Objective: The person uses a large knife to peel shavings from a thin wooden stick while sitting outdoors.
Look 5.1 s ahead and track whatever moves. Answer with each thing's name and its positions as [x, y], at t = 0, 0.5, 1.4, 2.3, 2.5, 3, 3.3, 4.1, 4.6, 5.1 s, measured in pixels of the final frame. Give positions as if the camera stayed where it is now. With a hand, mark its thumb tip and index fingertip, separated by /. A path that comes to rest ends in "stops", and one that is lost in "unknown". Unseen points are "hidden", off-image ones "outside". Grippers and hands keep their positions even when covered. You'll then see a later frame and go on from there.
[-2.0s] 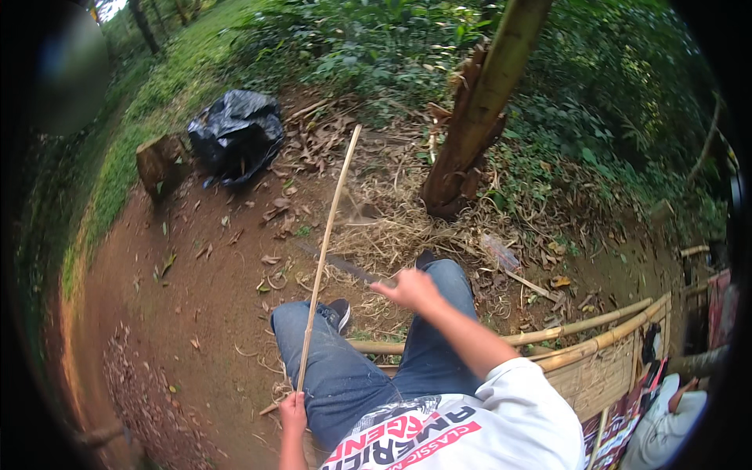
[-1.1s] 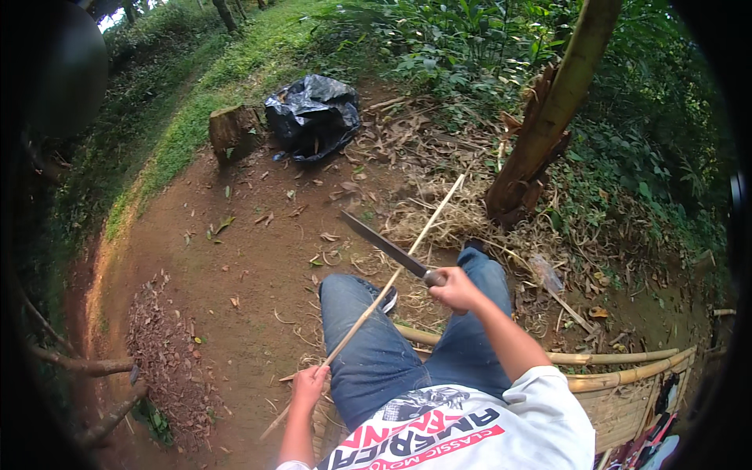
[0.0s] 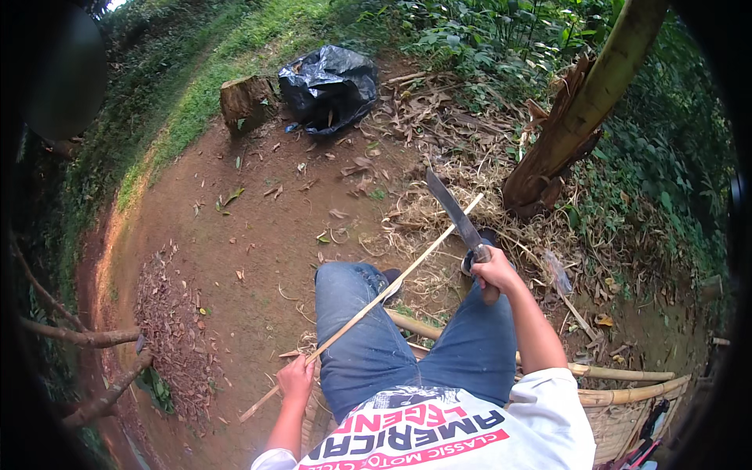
large knife: [462, 221] [431, 234] [456, 199] [416, 228] [443, 217] [380, 282] [407, 261] [373, 296] [369, 297] [385, 279]
thin wooden stick: [371, 305] [383, 297] [355, 325] [377, 303] [381, 299] [384, 290] [380, 290] stops
left hand: [315, 360]/[306, 365] [320, 355]/[315, 358] [333, 352]/[326, 352] [330, 358]/[322, 360] [332, 355]/[323, 358] [326, 356]/[321, 358] [328, 355]/[322, 356] stops
right hand: [472, 269]/[473, 258] [459, 276]/[460, 270] [474, 256]/[476, 252] [454, 277]/[450, 271] [450, 281]/[446, 274] [428, 308]/[425, 301] [427, 304]/[422, 297] [406, 327]/[404, 318] [412, 329]/[409, 319] [411, 333]/[408, 324]

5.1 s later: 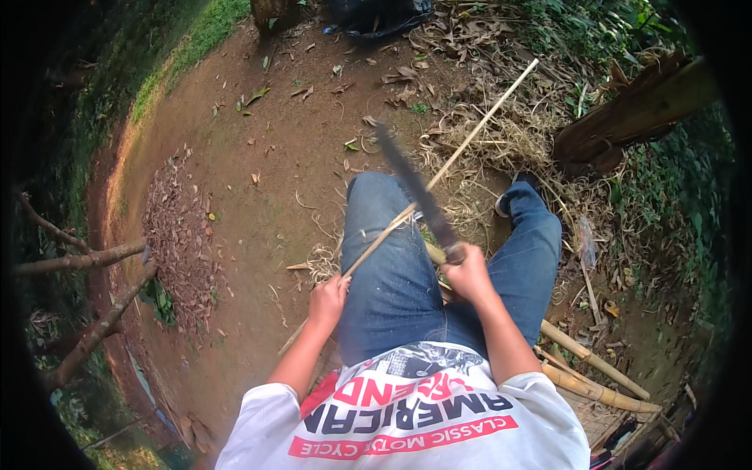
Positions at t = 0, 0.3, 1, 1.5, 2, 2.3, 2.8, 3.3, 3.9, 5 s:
large knife: [425, 202] [420, 201] [411, 217] [414, 207] [411, 214] [420, 182] [434, 167] [404, 201] [410, 210] [475, 181]
thin wooden stick: [409, 210] [407, 210] [405, 204] [396, 204] [393, 209] [394, 208] [400, 205] [401, 207] [397, 213] [382, 120]
left hand: [347, 281]/[341, 285] [348, 280]/[342, 284] [348, 278]/[344, 282] [352, 272]/[349, 277] [358, 266]/[350, 276] [359, 267]/[351, 279] [360, 268]/[350, 279] [359, 267]/[351, 277] [361, 268]/[352, 277] [339, 206]/[338, 225]
right hand: [444, 271]/[442, 259] [441, 272]/[439, 260] [441, 274]/[440, 265] [448, 262]/[448, 251] [444, 266]/[442, 256] [444, 234]/[443, 226] [457, 228]/[456, 221] [449, 246]/[448, 238] [448, 262]/[446, 254] [464, 277]/[475, 266]

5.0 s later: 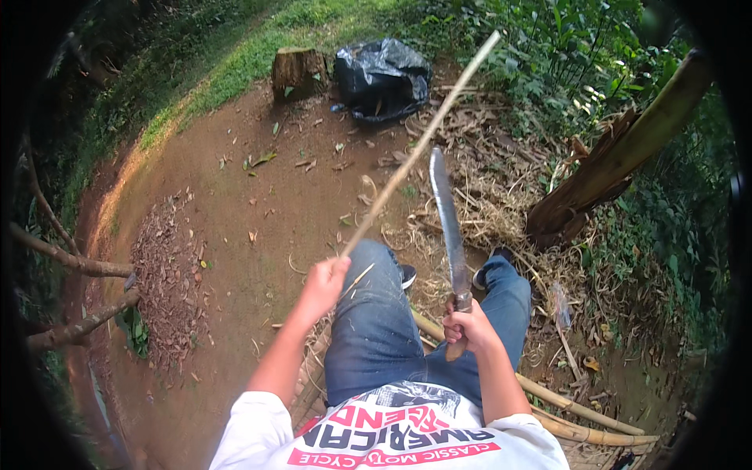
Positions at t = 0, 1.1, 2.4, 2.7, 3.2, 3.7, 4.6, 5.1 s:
large knife: [454, 244] [522, 203] [580, 245] [470, 284] [392, 283] [388, 283] [408, 269] [394, 259]
thin wooden stick: [385, 194] [403, 197] [425, 293] [400, 286] [396, 281] [406, 275] [399, 273] [402, 267]
left hand: [346, 257]/[342, 274] [418, 196]/[447, 205] [337, 319]/[321, 321] [341, 325]/[331, 334] [347, 336]/[340, 345] [354, 332]/[346, 346] [359, 327]/[352, 342] [360, 326]/[354, 340]
right hand: [444, 321]/[453, 313] [476, 279]/[491, 266] [551, 282]/[558, 277] [481, 314]/[487, 305] [438, 304]/[437, 294] [423, 310]/[428, 302] [448, 294]/[453, 289] [429, 292]/[436, 286]

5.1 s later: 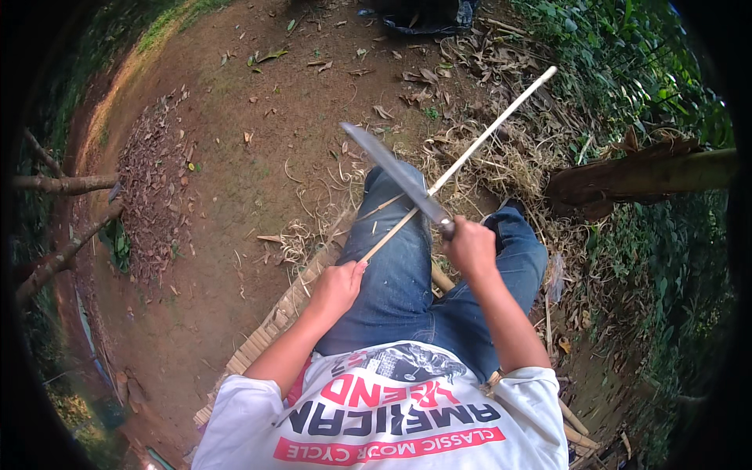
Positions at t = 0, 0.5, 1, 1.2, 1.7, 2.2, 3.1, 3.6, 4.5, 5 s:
large knife: [414, 190] [388, 228] [517, 157] [576, 163] [382, 216] [396, 202] [459, 147] [477, 147] [573, 149] [457, 165]
thin wooden stick: [423, 202] [422, 214] [418, 199] [433, 192] [419, 196] [425, 196] [450, 181] [454, 176] [454, 178] [439, 199]
left hand: [363, 264]/[353, 278] [364, 267]/[353, 278] [352, 266]/[342, 279] [358, 261]/[348, 277] [338, 260]/[319, 282] [343, 260]/[322, 280] [344, 262]/[323, 279] [334, 266]/[314, 282] [327, 264]/[312, 282] [321, 260]/[311, 270]
right hand: [447, 237]/[456, 232] [459, 233]/[464, 232] [530, 212]/[534, 211] [570, 216]/[573, 217] [431, 245]/[438, 238] [454, 215]/[461, 211] [498, 184]/[502, 183] [523, 179]/[528, 176] [565, 179]/[567, 186] [474, 210]/[480, 207]

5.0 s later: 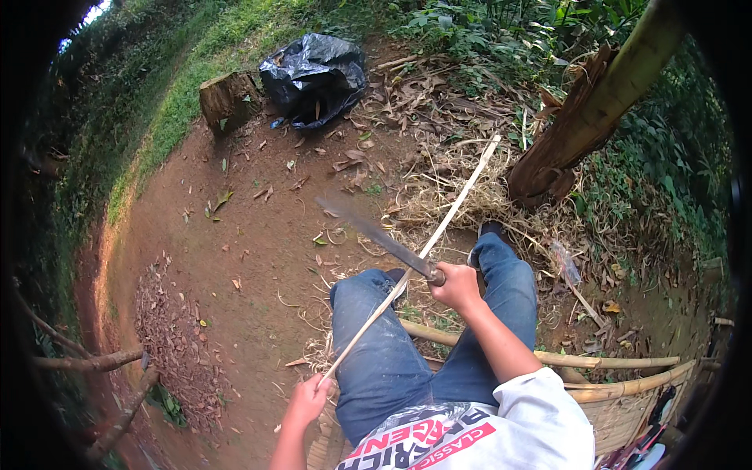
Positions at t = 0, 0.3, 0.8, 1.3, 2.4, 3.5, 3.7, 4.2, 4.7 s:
large knife: [397, 249] [446, 205] [457, 174] [424, 214] [351, 316] [384, 264] [353, 311] [350, 309] [357, 288]
thin wooden stick: [402, 282] [390, 284] [394, 283] [397, 284] [383, 312] [386, 305] [378, 303] [380, 301] [385, 294]
left hand: [327, 381]/[324, 390] [325, 393]/[323, 406] [325, 392]/[321, 406] [327, 394]/[326, 403] [351, 378]/[346, 399] [356, 371]/[351, 392] [349, 376]/[345, 398] stops
right hand: [432, 279]/[437, 273] [480, 238]/[484, 231] [489, 212]/[492, 208] [478, 223]/[479, 215] [387, 336]/[413, 323] [413, 296]/[441, 295] [388, 325]/[417, 312] [388, 323]/[415, 309] [396, 299]/[421, 288]

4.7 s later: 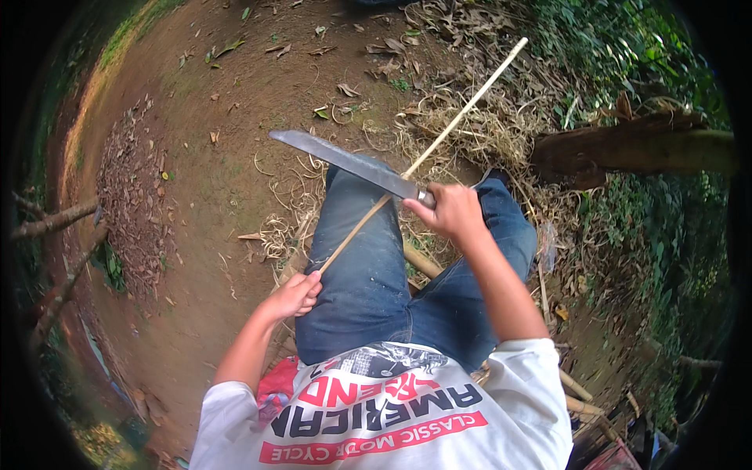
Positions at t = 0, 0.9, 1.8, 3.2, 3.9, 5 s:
large knife: [367, 170] [506, 85] [552, 96] [361, 186] [348, 202] [482, 176]
thin wooden stick: [394, 189] [415, 172] [418, 175] [394, 194] [387, 203] [394, 195]
left hand: [318, 272]/[305, 295] [312, 268]/[297, 293] [307, 271]/[292, 291] [317, 264]/[310, 283] [329, 267]/[321, 281] [321, 262]/[311, 282]
right hand: [409, 199]/[434, 200] [511, 114]/[523, 137] [560, 125]/[568, 146] [392, 226]/[415, 230] [386, 233]/[418, 228] [445, 225]/[453, 219]

